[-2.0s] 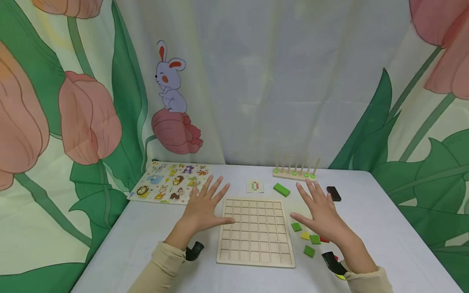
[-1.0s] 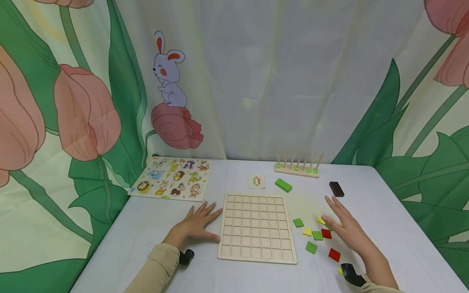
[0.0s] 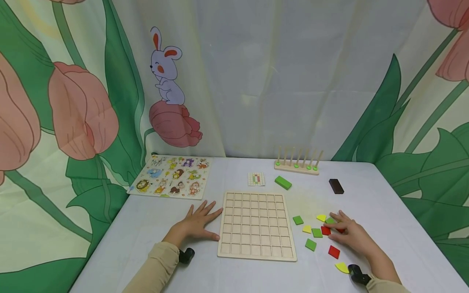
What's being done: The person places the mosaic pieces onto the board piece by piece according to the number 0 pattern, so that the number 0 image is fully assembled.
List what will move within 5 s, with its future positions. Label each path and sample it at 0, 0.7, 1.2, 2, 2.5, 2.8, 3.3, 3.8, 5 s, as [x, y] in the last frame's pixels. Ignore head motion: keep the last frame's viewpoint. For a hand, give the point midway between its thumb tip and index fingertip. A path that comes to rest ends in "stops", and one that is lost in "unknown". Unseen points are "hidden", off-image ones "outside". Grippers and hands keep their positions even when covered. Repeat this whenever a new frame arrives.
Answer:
red square tile: [326, 230] [326, 229] [314, 205] [260, 195] [254, 202] stops
right hand: [329, 233] [329, 230] [318, 207] [263, 195] [257, 202] [257, 204] [257, 204] [256, 204] [275, 194]

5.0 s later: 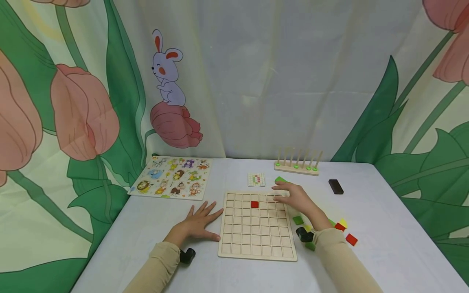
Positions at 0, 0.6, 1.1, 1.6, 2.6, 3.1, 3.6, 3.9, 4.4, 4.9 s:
yellow quarter-circle tile: [321, 217] [321, 217] [321, 217] [321, 217] [321, 217] [322, 217] [321, 215] [318, 209] [299, 198] [273, 192]
right hand: [275, 194] [301, 192] [319, 194] [325, 206] [323, 219] [323, 221] [322, 217] [321, 211] [302, 200] [275, 194]

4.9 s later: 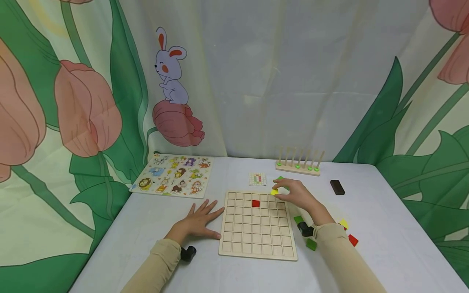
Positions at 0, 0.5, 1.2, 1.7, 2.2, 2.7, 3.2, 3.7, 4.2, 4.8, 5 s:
yellow quarter-circle tile: [274, 192] [254, 194] [247, 201] stops
right hand: [277, 194] [256, 196] [248, 202] [249, 204] [249, 204] [250, 204] [251, 203] [260, 199] [270, 196] [284, 194] [287, 193]

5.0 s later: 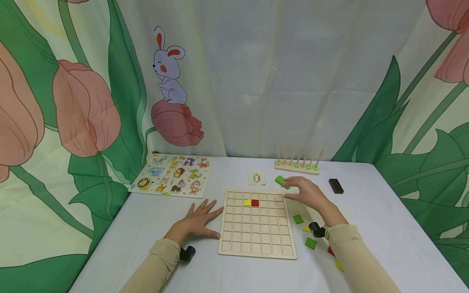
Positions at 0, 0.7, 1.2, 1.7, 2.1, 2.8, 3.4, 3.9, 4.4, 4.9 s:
yellow quarter-circle tile: [343, 222] [343, 222] [343, 222] [343, 222] [343, 222] [343, 222] [343, 221] [343, 219] [328, 204] [302, 197]
right hand: [286, 192] [301, 192] [323, 192] [338, 195] [344, 198] [345, 223] [345, 223] [345, 221] [330, 206] [305, 198]

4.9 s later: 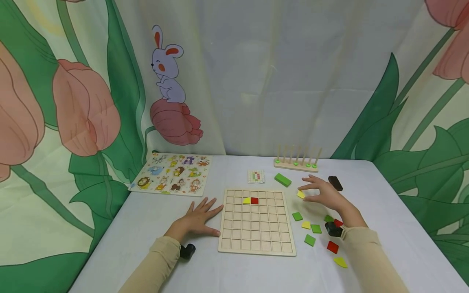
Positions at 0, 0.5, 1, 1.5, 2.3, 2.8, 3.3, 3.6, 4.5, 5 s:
yellow quarter-circle tile: [300, 195] [282, 192] [267, 196] [263, 199] stops
right hand: [304, 196] [285, 194] [270, 197] [265, 201] [263, 202] [264, 201] [263, 201] [263, 199] [286, 191] [303, 204]

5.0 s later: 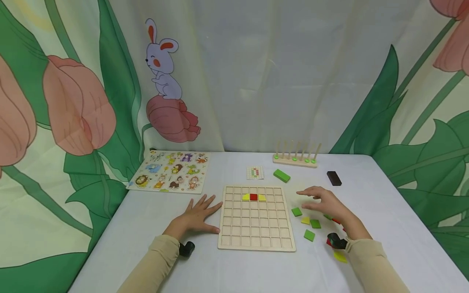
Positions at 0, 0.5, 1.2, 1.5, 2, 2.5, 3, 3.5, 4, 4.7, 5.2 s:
green square tile: [297, 212] [297, 212] [297, 212] [297, 210] [282, 197] [252, 196] [244, 201] stops
right hand: [303, 200] [300, 209] [300, 213] [299, 212] [285, 199] [256, 199] [247, 203] [246, 205] [247, 205] [264, 194] [282, 193]

